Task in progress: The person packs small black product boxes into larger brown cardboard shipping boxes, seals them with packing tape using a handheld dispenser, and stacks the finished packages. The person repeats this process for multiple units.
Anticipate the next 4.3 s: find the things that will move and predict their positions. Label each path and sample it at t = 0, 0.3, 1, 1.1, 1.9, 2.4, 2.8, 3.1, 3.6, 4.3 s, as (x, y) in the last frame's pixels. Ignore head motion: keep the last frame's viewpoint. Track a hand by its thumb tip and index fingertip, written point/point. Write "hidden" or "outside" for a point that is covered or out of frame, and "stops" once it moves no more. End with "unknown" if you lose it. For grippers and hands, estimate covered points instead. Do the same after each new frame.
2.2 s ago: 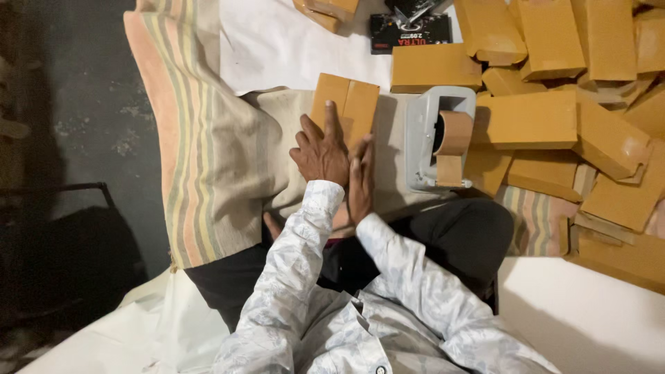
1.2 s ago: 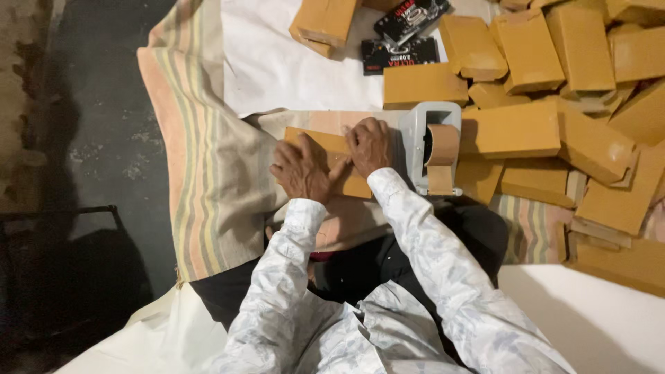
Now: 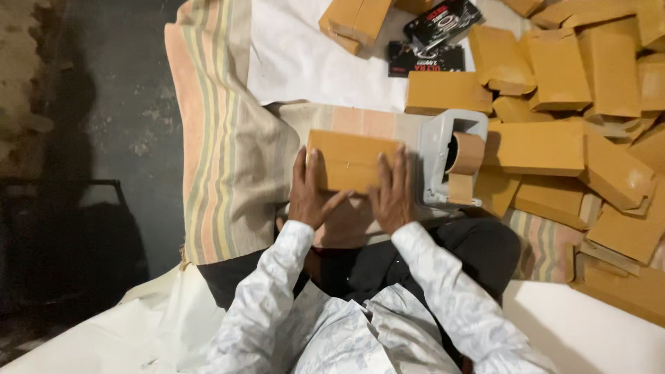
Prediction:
sealed brown cardboard box: (353, 163) (363, 151) (372, 150) (371, 151) (368, 155) (371, 153) (370, 153) (363, 153) (354, 151) (351, 158)
left hand: (349, 193)/(312, 150) (340, 164)/(306, 136) (329, 157)/(316, 134) (331, 153)/(317, 129) (378, 123)/(365, 100) (332, 141)/(314, 117) (331, 137)/(316, 118) (333, 143)/(304, 133) (318, 144)/(296, 129) (327, 143)/(316, 127)
right hand: (367, 188)/(380, 157) (353, 140)/(373, 112) (385, 118)/(401, 99) (386, 121)/(400, 105) (385, 125)/(392, 128) (386, 122)/(394, 128) (385, 122)/(394, 127) (371, 123)/(379, 125) (326, 128)/(324, 124) (350, 124)/(360, 130)

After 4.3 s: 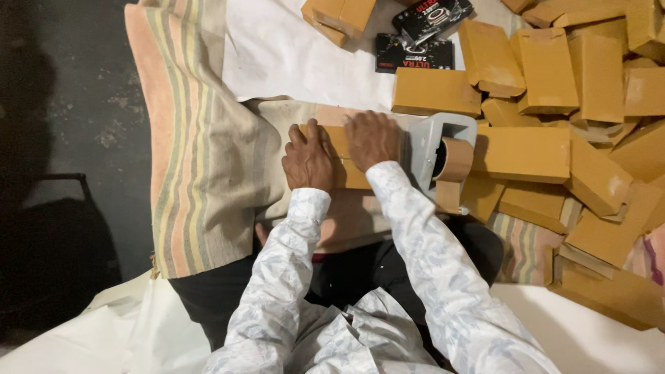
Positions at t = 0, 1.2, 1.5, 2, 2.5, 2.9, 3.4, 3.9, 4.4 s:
sealed brown cardboard box: (348, 158) (343, 138) (345, 147) (344, 161) (337, 167) (342, 163) (347, 164) (343, 161) (342, 162)
left hand: (323, 142)/(312, 125) (335, 150)/(317, 162) (370, 147)/(355, 108) (341, 139)/(296, 115) (334, 147)/(306, 135) (316, 138)/(296, 132) (311, 136)/(299, 147) (302, 134)/(297, 145) (304, 131)/(297, 146)
right hand: (347, 123)/(357, 129) (360, 149)/(373, 121) (366, 193)/(367, 171) (379, 128)/(377, 116) (342, 149)/(356, 127) (331, 144)/(350, 121) (366, 136)/(383, 115) (351, 133)/(367, 110) (336, 117)/(352, 95)

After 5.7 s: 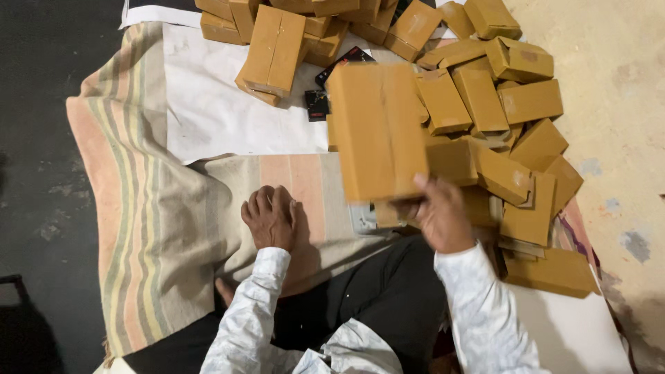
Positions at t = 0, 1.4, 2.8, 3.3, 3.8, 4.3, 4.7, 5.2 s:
sealed brown cardboard box: (378, 131) (374, 23) stops
yellow-brown cardboard box with flaps: (519, 60) (535, 79) (272, 180) (272, 180) (267, 177) (280, 188) (285, 192) (275, 184)
black ULTRA smartwatch box: (346, 62) (346, 62) (343, 55) (355, 64) (381, 11) (318, 207) (304, 222) (372, 197)
left hand: (292, 203)/(278, 190) (291, 202)/(276, 181) (301, 189)/(287, 175) (299, 189)/(288, 182) (297, 185)/(284, 177) (298, 215)/(272, 178) (306, 236)/(291, 201) (271, 214)/(264, 198)
right hand: (426, 186)/(409, 183) (532, 75)/(550, 74) (344, 76)/(347, 70) (331, 89)/(344, 57) outside (350, 219)/(343, 201) (339, 239)/(339, 224) (400, 203)/(394, 190)

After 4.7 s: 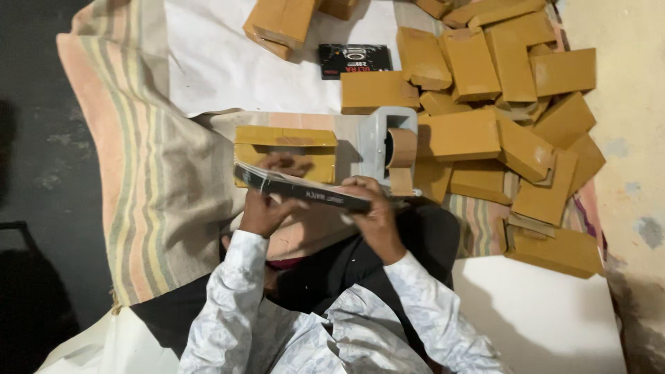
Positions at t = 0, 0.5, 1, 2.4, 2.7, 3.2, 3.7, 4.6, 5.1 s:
yellow-brown cardboard box with flaps: (286, 156) (275, 146) (271, 151) (287, 161) (293, 157) (303, 151) (288, 154) (298, 155) (294, 154)
black ULTRA smartwatch box: (303, 188) (369, 169) (335, 160) (342, 174) (321, 163) (303, 153) (289, 162) (301, 157) (296, 156)
left hand: (306, 202)/(292, 166) (270, 178)/(263, 161) (288, 197)/(276, 181) (278, 165)/(241, 121) (267, 149)/(238, 111) (260, 161)/(240, 113) (270, 173)/(267, 126) (288, 174)/(282, 153) (305, 183)/(282, 109)
right hand: (340, 208)/(340, 192) (406, 175)/(402, 161) (374, 147)/(368, 146) (375, 164)/(372, 163) (349, 155)/(348, 153) (319, 144)/(326, 145) (309, 180)/(337, 172) (344, 163)/(357, 151) (339, 166)/(344, 145)

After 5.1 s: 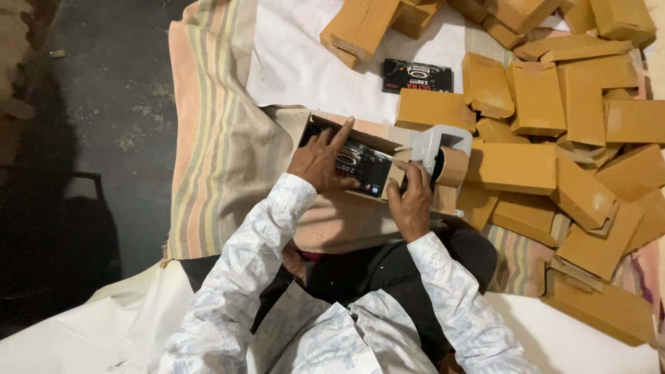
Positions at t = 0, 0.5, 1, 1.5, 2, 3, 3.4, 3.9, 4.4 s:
yellow-brown cardboard box with flaps: (351, 161) (349, 155) (348, 161) (346, 171) (348, 171) (373, 177) (373, 177) (373, 175) (367, 172)
black ULTRA smartwatch box: (353, 163) (343, 155) (347, 163) (347, 163) hidden hidden hidden hidden hidden
strip of brown packing tape: hidden hidden hidden hidden hidden (451, 215) (449, 234) (434, 244) (382, 254)
left hand: (355, 190)/(350, 118) (352, 182)/(355, 117) (358, 196)/(333, 135) (350, 185)/(355, 119) (358, 198)/(379, 156) (405, 218)/(443, 185) (403, 216)/(441, 185) (403, 217)/(443, 187) (383, 206)/(366, 143)
right hand: (390, 180)/(400, 162) (365, 186)/(374, 161) (355, 202)/(375, 140) (365, 178)/(392, 145) (366, 208)/(371, 197) (455, 208)/(448, 214) (453, 240)/(449, 246) (437, 244)/(429, 249) (390, 253)/(390, 254)

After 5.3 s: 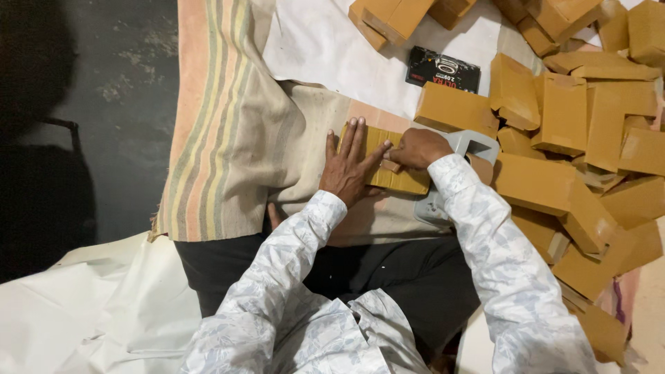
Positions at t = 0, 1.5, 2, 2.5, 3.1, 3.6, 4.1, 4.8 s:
strip of brown packing tape: (393, 163) (393, 159) (390, 165) (395, 160) (403, 161) (410, 159) (404, 162) (417, 161)
left hand: (382, 196)/(390, 138) (382, 194)/(368, 126) (388, 196)/(373, 129) (391, 181)/(373, 126) (378, 164)/(388, 140) (386, 156)/(381, 140) (394, 165)/(388, 165) (417, 187)/(410, 138)
right hand: (393, 158)/(409, 164) (401, 159)/(421, 169) (394, 157)/(409, 169) (400, 151)/(420, 160) (408, 141)/(430, 158) (437, 139)/(427, 148) (423, 154)/(412, 156) (432, 150)/(428, 149)

